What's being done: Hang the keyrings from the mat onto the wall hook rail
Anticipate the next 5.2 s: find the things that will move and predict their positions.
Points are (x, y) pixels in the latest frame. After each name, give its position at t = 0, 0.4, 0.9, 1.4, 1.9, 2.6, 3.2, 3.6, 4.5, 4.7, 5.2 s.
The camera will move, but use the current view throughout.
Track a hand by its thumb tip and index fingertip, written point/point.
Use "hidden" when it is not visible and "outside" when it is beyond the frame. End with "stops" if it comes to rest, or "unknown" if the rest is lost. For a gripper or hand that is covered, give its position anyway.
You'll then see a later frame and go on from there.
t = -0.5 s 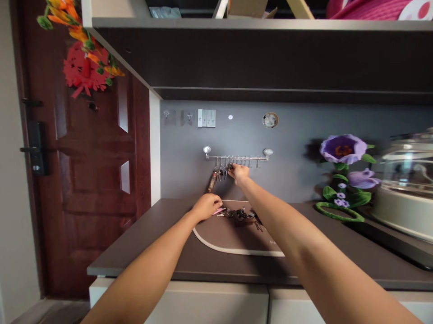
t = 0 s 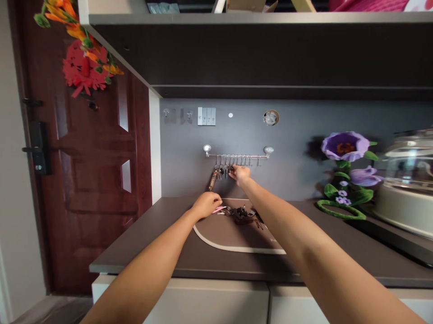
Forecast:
keyring with pink loop strap: (221, 210) (221, 210) (221, 210) (221, 210) (225, 211) (226, 203) (223, 194) (224, 193) (223, 192) (223, 191) (228, 198)
left hand: (221, 202)/(222, 205) (220, 201)/(221, 205) (219, 203)/(221, 205) (221, 209)/(221, 208) (219, 209)/(217, 210) (219, 194)/(218, 198) (217, 185)/(216, 189) (218, 184)/(217, 189) (215, 182)/(215, 188) (216, 183)/(216, 188) (225, 199)/(225, 198)
right hand: (233, 165)/(234, 166) (233, 169)/(233, 169) (232, 180)/(232, 177) (233, 200)/(230, 197) (231, 202)/(226, 200) (229, 197)/(226, 197) (228, 191)/(226, 192) (225, 195)/(222, 192) (230, 190)/(228, 191) (232, 188)/(230, 191) (235, 185)/(234, 186)

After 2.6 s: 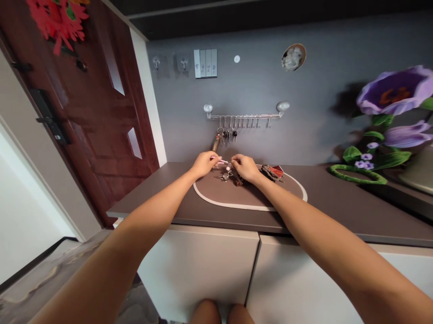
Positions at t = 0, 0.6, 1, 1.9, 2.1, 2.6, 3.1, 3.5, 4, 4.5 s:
keyring with pink loop strap: (224, 164) (221, 155) (222, 154) (222, 154) (222, 152) (229, 161) (234, 157) (238, 143) (235, 137) (236, 140)
left hand: (222, 157)/(221, 161) (219, 148)/(219, 152) (219, 147)/(219, 152) (216, 145)/(217, 151) (217, 146)/(218, 151) (227, 162)/(227, 162) (225, 161)/(224, 166) (227, 162)/(225, 169) stops
right hand: (233, 161)/(230, 161) (230, 154)/(229, 156) (227, 158)/(224, 155) (233, 153)/(231, 154) (235, 150)/(233, 154) (238, 147)/(238, 149) (245, 144)/(245, 147) (247, 131)/(247, 132) (244, 127)/(244, 126) (244, 131)/(244, 130)

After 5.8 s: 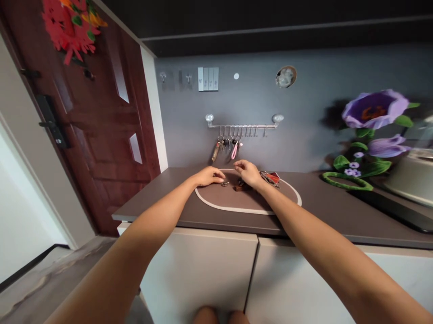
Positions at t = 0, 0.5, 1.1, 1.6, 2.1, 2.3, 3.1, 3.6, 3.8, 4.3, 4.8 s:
small silver keyring with keys: (225, 184) (226, 183) (225, 182) (224, 178) (223, 169) (224, 166) (225, 163) (228, 167) (229, 167) (237, 165) (243, 147)
left hand: (223, 181)/(226, 179) (223, 184)/(225, 183) (223, 182)/(224, 182) (223, 177)/(222, 178) (223, 166)/(221, 169) (225, 164)/(223, 167) (224, 162)/(224, 164) (227, 167)/(226, 169) (229, 168)/(229, 170) (229, 170)/(229, 172) (228, 172)/(229, 177)
right hand: (236, 167)/(234, 165) (235, 172)/(229, 170) (233, 172)/(228, 171) (233, 172)/(228, 171) (229, 168)/(227, 164) (227, 167)/(227, 166) (230, 165)/(229, 165) (232, 162)/(231, 163) (232, 161)/(231, 163) (238, 157)/(238, 159) (245, 142)/(245, 143)

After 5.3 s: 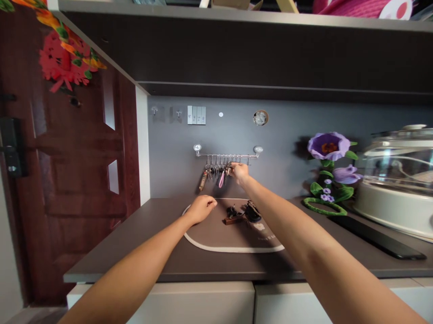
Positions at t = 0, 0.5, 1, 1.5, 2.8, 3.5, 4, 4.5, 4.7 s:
keyring with brown leather strap: (233, 217) (233, 217) (233, 217) (233, 217) (237, 217) (231, 213) (232, 210) (232, 207) (233, 206)
left hand: (215, 203)/(217, 208) (216, 203)/(216, 209) (215, 207)/(216, 210) (216, 210)/(216, 209) (231, 208)/(229, 209) (224, 195)/(224, 196) (224, 187)/(223, 188) (223, 183)/(223, 183) (223, 183)/(223, 184)
right hand: (231, 166)/(231, 164) (229, 170)/(230, 168) (231, 174)/(231, 172) (233, 180)/(233, 177) (239, 194)/(236, 189) (238, 196)/(233, 191) (237, 195)/(232, 190) (233, 193)/(230, 190) (231, 195)/(229, 191)

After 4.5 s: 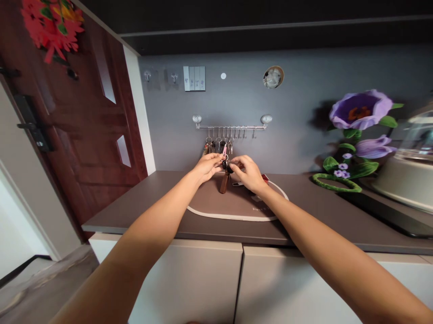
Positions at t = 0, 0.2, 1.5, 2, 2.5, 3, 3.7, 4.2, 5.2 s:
keyring with brown leather strap: (225, 177) (226, 176) (230, 172) (236, 157) (236, 155) (236, 157) stops
left hand: (223, 155)/(223, 156) (223, 156)/(223, 156) (231, 158)/(231, 158) (226, 159)/(225, 158) (225, 159)/(225, 159) (225, 161)/(226, 161) (231, 167)/(230, 166) (241, 184)/(239, 179) (256, 197)/(248, 190)
right hand: (232, 165)/(231, 163) (230, 167)/(228, 164) (238, 150)/(235, 153) (240, 136)/(239, 138) (240, 136)/(240, 137) (240, 139)/(240, 140) (239, 145)/(238, 144) (252, 151)/(251, 148) (274, 183)/(275, 178)

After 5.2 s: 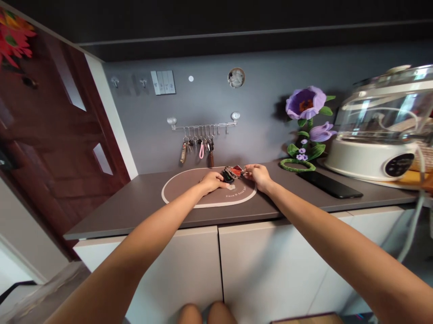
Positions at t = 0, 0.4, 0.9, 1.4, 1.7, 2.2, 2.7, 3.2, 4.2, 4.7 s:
keyring with black fob and silver key: (229, 176) (229, 177) (230, 176) (231, 175) (230, 175) (229, 176) (226, 176) (224, 177) (204, 163) (206, 164)
left hand: (230, 185)/(225, 180) (229, 184)/(226, 181) (233, 183)/(226, 180) (230, 181)/(228, 181) (228, 179)/(226, 181) (219, 171)/(219, 173) (211, 161)/(212, 163) (199, 150)/(202, 152) (194, 135)/(196, 138) (189, 135)/(191, 138)
right hand: (246, 171)/(246, 167) (246, 171)/(246, 166) (245, 171)/(244, 167) (246, 170)/(246, 166) (246, 170)/(247, 166) (246, 170)/(246, 166) (246, 170)/(247, 166) (245, 169)/(245, 165) (204, 157)/(205, 154) (207, 155)/(204, 153)

